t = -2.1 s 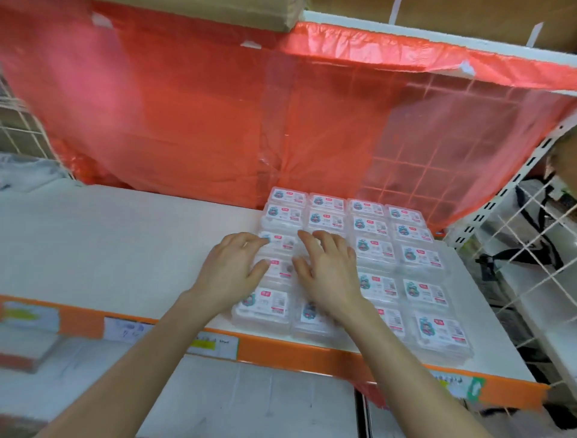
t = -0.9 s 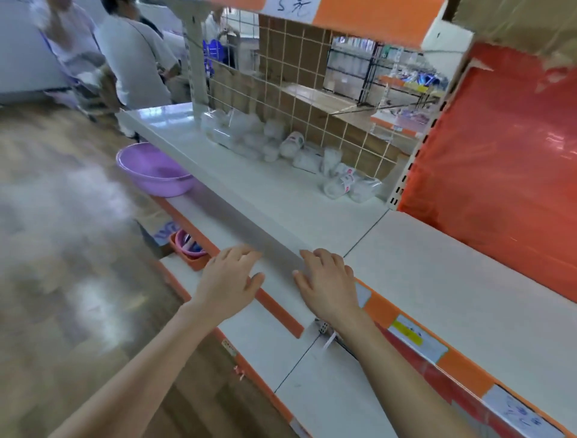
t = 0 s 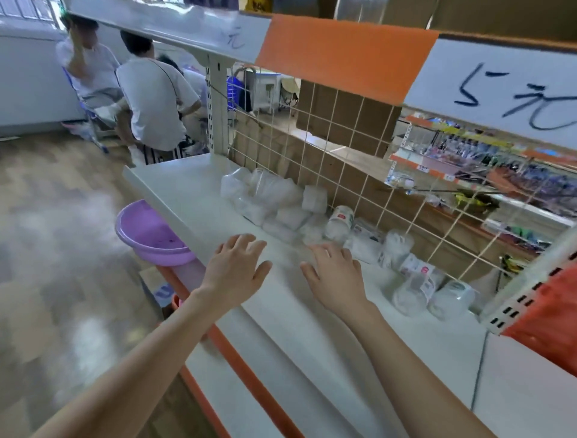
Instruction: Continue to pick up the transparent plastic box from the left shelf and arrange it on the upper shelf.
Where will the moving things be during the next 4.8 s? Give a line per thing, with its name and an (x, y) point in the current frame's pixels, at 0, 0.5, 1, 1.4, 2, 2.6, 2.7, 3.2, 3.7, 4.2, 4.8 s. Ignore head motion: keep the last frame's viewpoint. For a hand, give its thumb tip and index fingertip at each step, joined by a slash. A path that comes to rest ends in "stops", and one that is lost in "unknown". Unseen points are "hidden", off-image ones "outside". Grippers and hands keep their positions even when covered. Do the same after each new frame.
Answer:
clear plastic box with label: (281, 192) (281, 192) (281, 192) (281, 192) (281, 192) (281, 192) (281, 192) (274, 188) (255, 199) (246, 202) (238, 189)
clear plastic tub: (364, 247) (364, 247) (364, 247) (364, 247) (364, 247) (351, 241) (341, 232) (321, 236) stops
left hand: (269, 257)/(261, 242) (240, 217)/(242, 207) (242, 231)/(252, 212) (245, 228)/(259, 207) (258, 232)/(284, 219) (257, 226)/(272, 217) (252, 217)/(264, 208) (230, 193)/(237, 189) (238, 204)/(251, 188) (238, 208)/(260, 192) (236, 196)/(247, 189)
right hand: (305, 260)/(308, 243) (287, 229)/(296, 220) (277, 221)/(291, 208) (261, 223)/(275, 217) (285, 227)/(302, 217) (340, 239)/(361, 237) (327, 224)/(346, 218) (261, 197)/(276, 184) (270, 193)/(272, 189) (266, 203)/(264, 199) (241, 202)/(266, 188)

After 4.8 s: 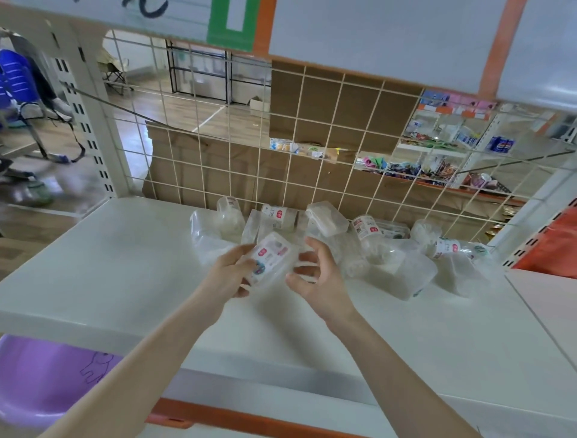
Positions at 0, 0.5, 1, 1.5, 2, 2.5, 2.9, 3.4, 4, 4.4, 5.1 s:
clear plastic box with label: (271, 259) (275, 300) (276, 302) (281, 306) (281, 306) (281, 306) (281, 306) (281, 306) (279, 305) (279, 298) (281, 306)
clear plastic box with label: (215, 250) (215, 250) (223, 259) (268, 260) (299, 254) (290, 259) (303, 274) (310, 258) (307, 289) (310, 287) (346, 317)
left hand: (256, 265)/(263, 247) (253, 269)/(255, 249) (215, 286)/(228, 262) (246, 261)/(256, 261) (281, 301)/(270, 242) (280, 282)/(262, 234) (292, 299)/(285, 245) (310, 289)/(284, 246) (296, 306)/(303, 251) (296, 307)/(291, 259) (285, 324)/(281, 286)
right hand: (282, 273)/(297, 237) (272, 321)/(276, 282) (272, 313)/(278, 282) (285, 255)/(277, 253) (293, 264)/(313, 236) (300, 270)/(310, 245) (300, 301)/(300, 247) (314, 265)/(310, 257) (299, 272)/(296, 258) (303, 314)/(304, 270) (339, 334)/(349, 303)

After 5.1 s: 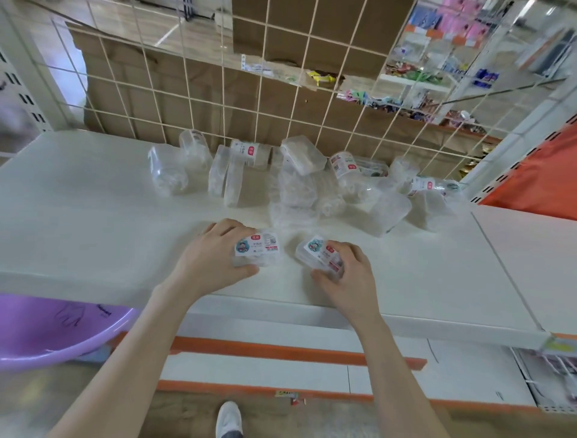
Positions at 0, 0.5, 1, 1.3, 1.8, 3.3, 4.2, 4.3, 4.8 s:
clear plastic box with label: (255, 248) (404, 323) outside outside outside outside outside outside outside
clear plastic box with label: (321, 256) (446, 315) outside outside outside outside outside outside outside
left hand: (260, 265)/(255, 229) (391, 337)/(380, 292) outside outside outside outside outside outside outside
right hand: (314, 272)/(324, 242) (437, 334)/(448, 301) outside outside outside outside outside stops

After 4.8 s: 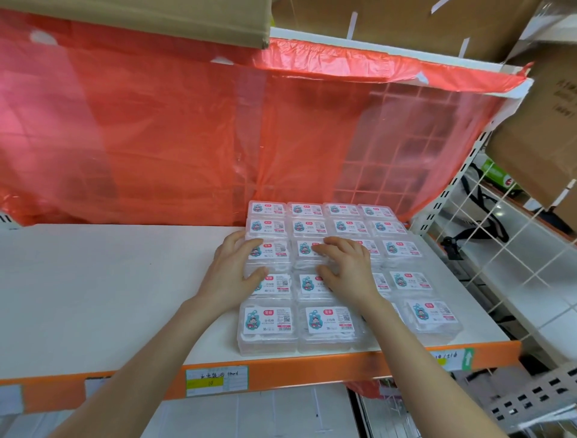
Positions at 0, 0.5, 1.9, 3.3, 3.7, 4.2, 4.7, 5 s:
left hand: (266, 265)/(262, 235) (273, 281)/(266, 248) (221, 266)/(214, 239) outside outside outside outside outside
right hand: (320, 267)/(313, 250) (319, 267)/(312, 248) (258, 245)/(261, 234) outside outside outside outside outside

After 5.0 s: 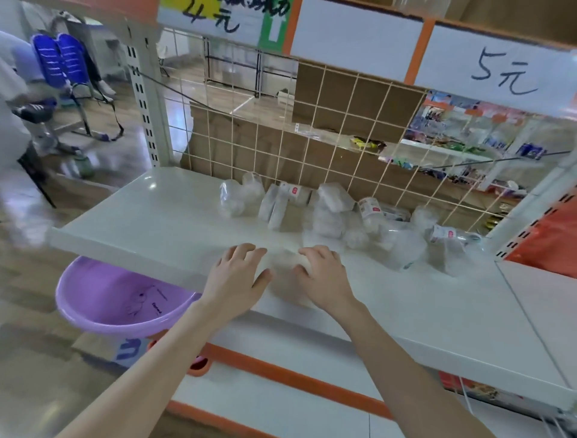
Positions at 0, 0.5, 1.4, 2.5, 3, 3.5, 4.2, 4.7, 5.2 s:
clear plastic box with label: (335, 197) (337, 197) (311, 226) (271, 248) (272, 246) (268, 245) hidden hidden (273, 249)
clear plastic box with label: (323, 240) (323, 240) hidden (318, 235) (311, 247) (303, 227) (279, 237) (307, 249) (325, 265)
left hand: (272, 264)/(266, 243) (269, 239)/(264, 219) (307, 242)/(295, 209) (270, 258)/(267, 226) (273, 252)/(263, 231) (292, 235)/(286, 226) (284, 215)/(279, 194) (292, 231)/(286, 206) (274, 258)/(270, 231)
right hand: (298, 263)/(298, 249) (317, 220)/(333, 217) (324, 229)/(313, 229) (316, 240)/(314, 222) (308, 254)/(299, 225) (310, 246)/(309, 207) (303, 245)/(301, 212) (307, 259)/(307, 218) (319, 277)/(329, 258)

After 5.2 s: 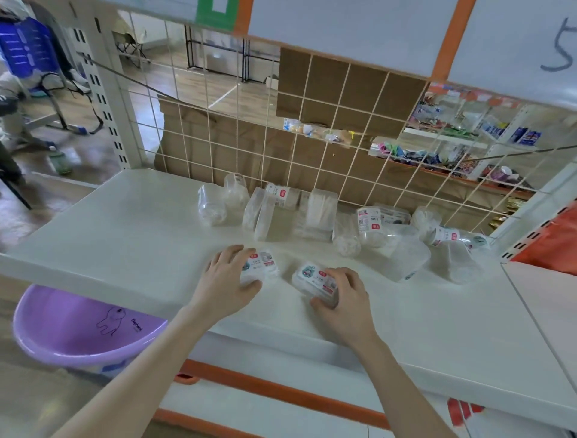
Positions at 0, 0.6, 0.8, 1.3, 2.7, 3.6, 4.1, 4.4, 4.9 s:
clear plastic box with label: (258, 266) (263, 272) (286, 288) (505, 402) outside outside outside outside outside
clear plastic box with label: (316, 282) (324, 283) (362, 301) (572, 425) outside outside outside outside outside
left hand: (259, 277)/(253, 246) (259, 289)/(258, 259) (282, 303)/(282, 270) outside/(475, 368) outside outside outside outside outside
right hand: (310, 301)/(321, 274) (320, 302)/(328, 279) (357, 317)/(364, 290) outside/(568, 412) outside outside outside outside outside

